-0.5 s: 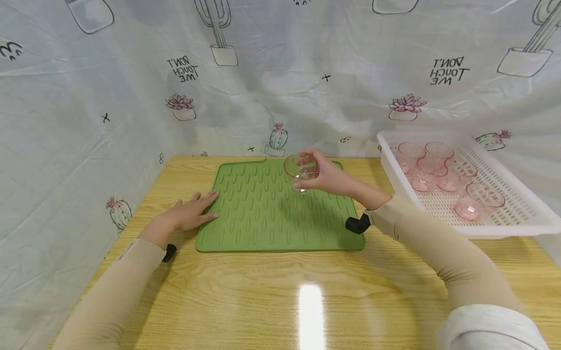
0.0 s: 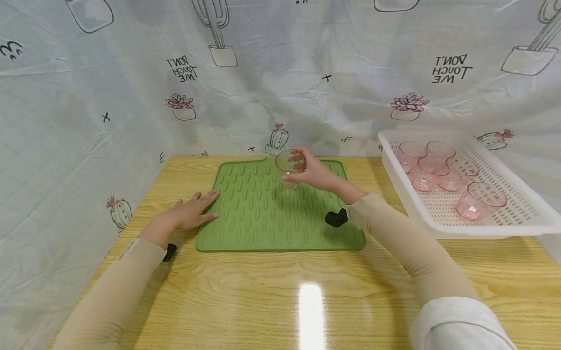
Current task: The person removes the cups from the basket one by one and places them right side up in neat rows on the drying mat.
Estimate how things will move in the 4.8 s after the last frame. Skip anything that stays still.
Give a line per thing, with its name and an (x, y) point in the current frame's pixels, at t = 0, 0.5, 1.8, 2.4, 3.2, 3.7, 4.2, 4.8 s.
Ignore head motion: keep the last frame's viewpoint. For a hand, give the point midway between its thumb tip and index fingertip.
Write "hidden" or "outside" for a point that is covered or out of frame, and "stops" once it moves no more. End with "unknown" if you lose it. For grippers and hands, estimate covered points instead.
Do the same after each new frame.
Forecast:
clear pink cup: (290, 168) (274, 171) (257, 169) stops
right hand: (284, 163) (269, 167) (253, 162) (250, 164) (250, 164) (252, 164) (256, 164) (269, 157)

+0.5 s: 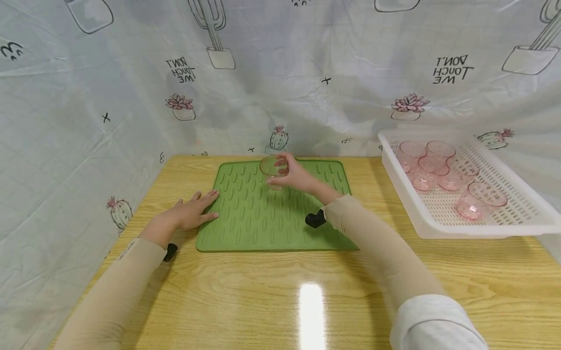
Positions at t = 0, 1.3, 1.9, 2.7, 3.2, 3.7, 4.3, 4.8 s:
clear pink cup: (274, 172) (257, 169) stops
right hand: (269, 167) (253, 163) (250, 164) (250, 164) (252, 164) (256, 164) (269, 158) (285, 152)

